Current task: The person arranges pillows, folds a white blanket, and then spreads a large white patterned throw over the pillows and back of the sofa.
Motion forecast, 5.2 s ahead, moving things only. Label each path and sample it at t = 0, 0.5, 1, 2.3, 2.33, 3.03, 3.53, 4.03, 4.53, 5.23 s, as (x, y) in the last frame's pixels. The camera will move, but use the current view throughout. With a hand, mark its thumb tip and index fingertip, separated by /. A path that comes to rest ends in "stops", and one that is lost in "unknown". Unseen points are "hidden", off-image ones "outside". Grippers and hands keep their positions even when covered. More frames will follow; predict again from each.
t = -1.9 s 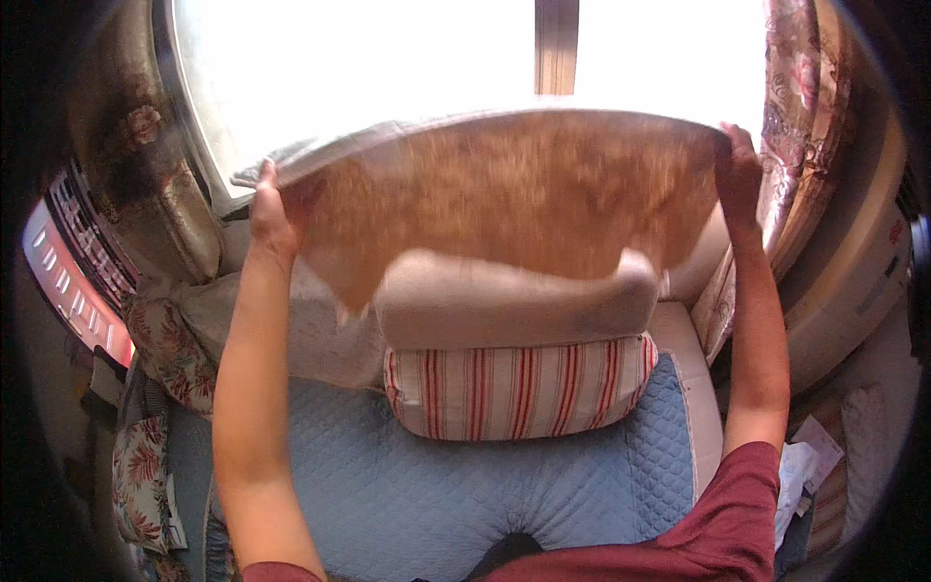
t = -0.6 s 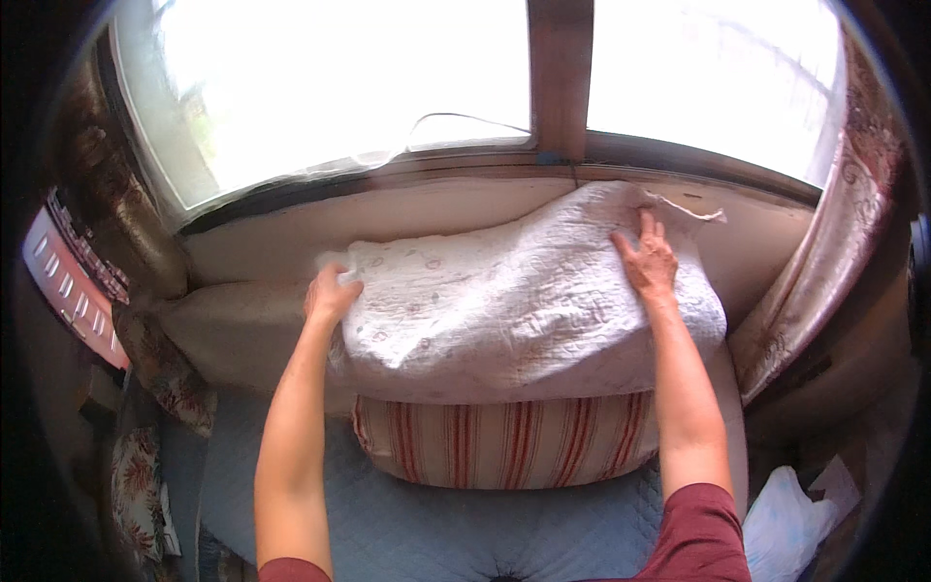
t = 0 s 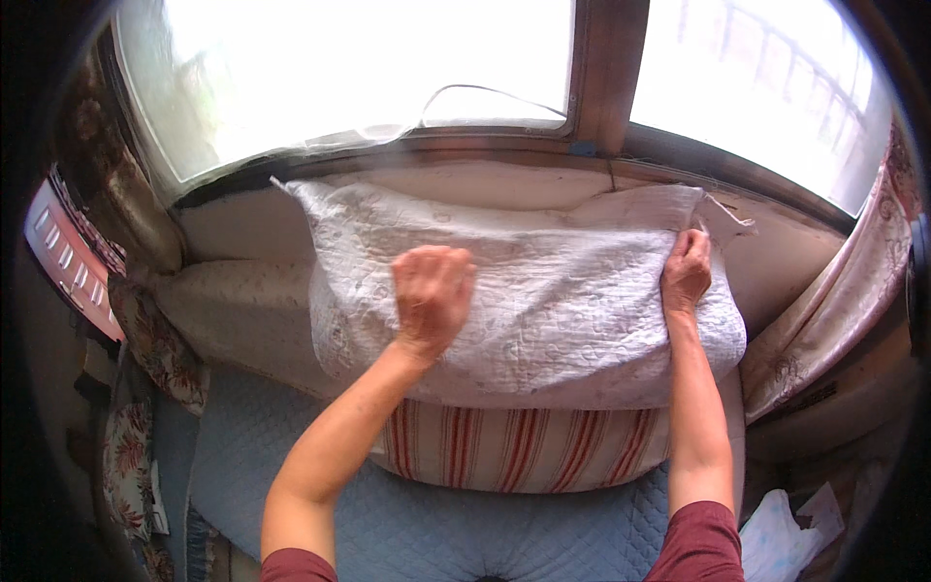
white floral quilted throw: (524, 298) (528, 306) (534, 309) (550, 314) (550, 313) (532, 314) (511, 315) (464, 323) (474, 324) (463, 321)
left hand: (461, 260)/(456, 240) (475, 235)/(467, 226) (486, 231)/(463, 241) (606, 248)/(600, 232) (606, 248)/(600, 232) (565, 281)/(561, 246) (309, 289)/(315, 297) (375, 273)/(370, 254) (386, 242)/(384, 242) (386, 234)/(374, 242)
right hand: (682, 232)/(686, 232) (641, 231)/(644, 228) (621, 230)/(643, 255) (688, 237)/(689, 242) (686, 238)/(687, 244) (700, 233)/(702, 245) (540, 288)/(552, 242) (431, 266)/(435, 232) (398, 238)/(429, 240) (389, 239)/(433, 252)

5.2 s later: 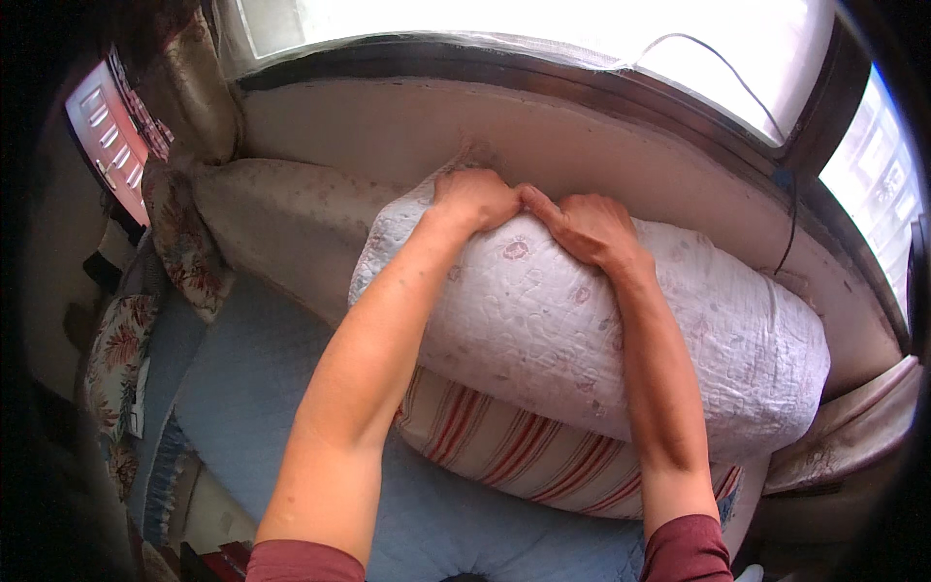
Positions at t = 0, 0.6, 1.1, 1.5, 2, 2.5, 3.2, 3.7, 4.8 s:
white floral quilted throw: (582, 320) (589, 326) (581, 315) (598, 319) (606, 320) (604, 324) (611, 340) (604, 350) (602, 338)
left hand: (520, 187)/(494, 191) (469, 166)/(475, 182) (547, 221)/(538, 183) (669, 247)/(649, 219) (694, 241)/(677, 232) (747, 298)/(729, 285) (781, 298)/(753, 295) (789, 297)/(764, 294) (764, 276)/(736, 273)
right hand: (533, 195)/(569, 228) (525, 193)/(554, 204) (565, 174)/(580, 197) (700, 238)/(704, 269) (799, 299)/(797, 302) (780, 295)/(772, 307) (811, 311)/(804, 308) (808, 308)/(793, 308) (790, 297)/(781, 308)

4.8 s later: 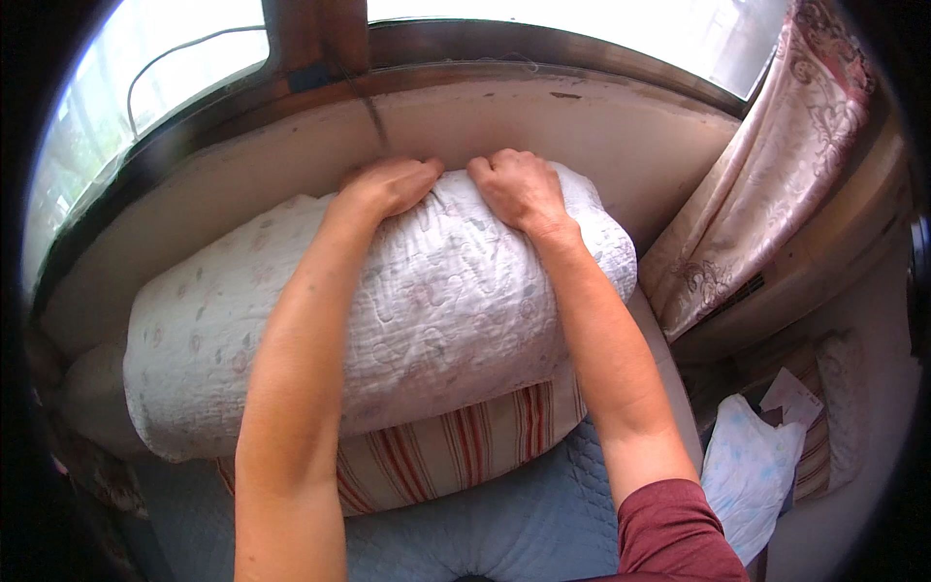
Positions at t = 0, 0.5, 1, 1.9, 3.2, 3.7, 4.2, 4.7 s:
white floral quilted throw: (393, 313) (338, 311) (335, 305) (317, 317) (330, 320) stops
left hand: (436, 165)/(417, 182) (266, 204)/(266, 218) (217, 232)/(215, 241) (216, 386)/(183, 353) outside outside outside outside
right hand: (486, 162)/(495, 178) (510, 149)/(516, 149) (372, 274)/(361, 220) (410, 270)/(412, 224) outside outside outside outside

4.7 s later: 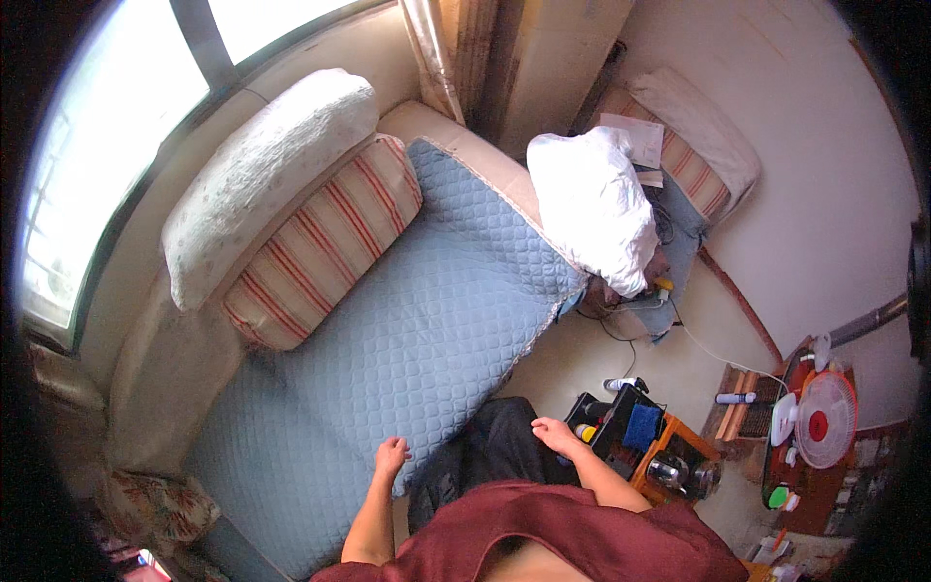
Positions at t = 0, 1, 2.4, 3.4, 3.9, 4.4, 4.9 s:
white blanket with blue pattern: (594, 204) (588, 198) (370, 374) (370, 373) (390, 402) (340, 388) (394, 289)
left hand: (402, 439)/(404, 442) (450, 393)/(451, 399) (410, 454)/(415, 453) (401, 377)/(377, 368) (404, 476)/(395, 473) (244, 511)/(245, 495) (357, 486)/(323, 491)
right hand: (534, 431)/(532, 424) (624, 271)/(611, 284) (456, 334)/(449, 310) (450, 424)/(448, 419) (434, 326)/(456, 320) (405, 241)/(394, 240) (570, 211)/(552, 212)

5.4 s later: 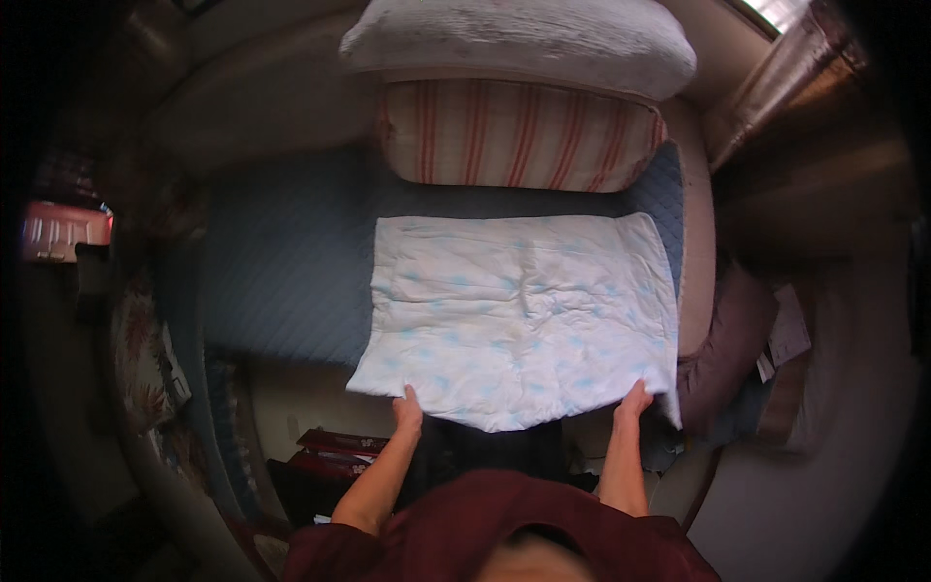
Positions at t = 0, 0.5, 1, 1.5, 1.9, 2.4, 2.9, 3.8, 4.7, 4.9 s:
white blanket with blue pattern: (521, 317) (457, 292) (451, 312) (444, 326) (447, 287) (449, 282) (470, 285) (619, 240) (699, 234) (699, 234)
mauve pillow: (727, 346) (727, 346) (727, 346) (727, 346) (727, 346) (727, 346) (727, 346) (727, 346) (777, 321) (741, 261)
left hand: (410, 381)/(407, 392) (411, 398)/(410, 389) (423, 401)/(431, 390) (365, 398)/(367, 387) (385, 303)/(383, 294) (426, 385)/(425, 385) (413, 314)/(435, 305) (601, 302)/(590, 277) (792, 263)/(765, 236) (753, 243)/(738, 187)
right hand: (639, 376)/(641, 375) (457, 414)/(429, 391) (453, 425)/(438, 394) (497, 397)/(487, 388) (534, 341)/(519, 342) (504, 323)/(534, 318) (515, 344)/(502, 328) (638, 400)/(632, 406) (752, 403)/(765, 373) (680, 362)/(698, 346)

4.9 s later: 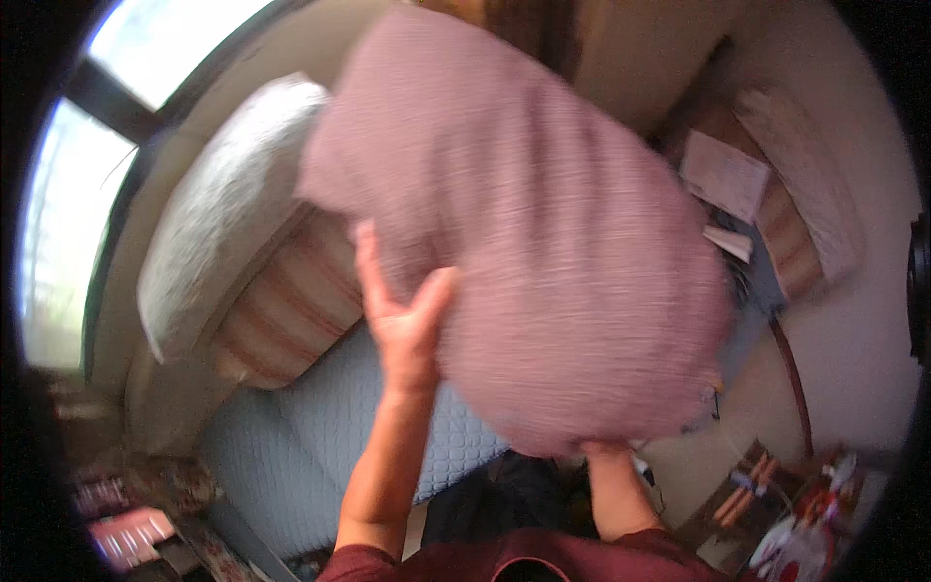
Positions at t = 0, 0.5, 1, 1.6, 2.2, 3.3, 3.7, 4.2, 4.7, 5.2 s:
mauve pillow: (531, 240) (445, 281) (431, 279) (416, 290) hidden hidden hidden hidden hidden hidden
mauve pillow: hidden (655, 294) (655, 288) (759, 263) (429, 270) (475, 280) (461, 281) (462, 287) (463, 275) (472, 266)
left hand: (451, 274)/(383, 222) (487, 339)/(446, 307) (510, 356)/(498, 312) (562, 216)/(578, 226) (367, 303)/(347, 282) (475, 291)/(448, 245) (433, 279)/(401, 223) (443, 257)/(421, 204) (502, 373)/(481, 337) (425, 519)/(419, 510)
right hand: (548, 420)/(571, 372) (614, 387)/(621, 389) (650, 376)/(644, 379) (781, 387)/(791, 289) (506, 438)/(520, 402) (593, 340)/(602, 326) (490, 341)/(486, 283) (485, 312)/(483, 259) (504, 302)/(499, 247) (553, 376)/(535, 347)

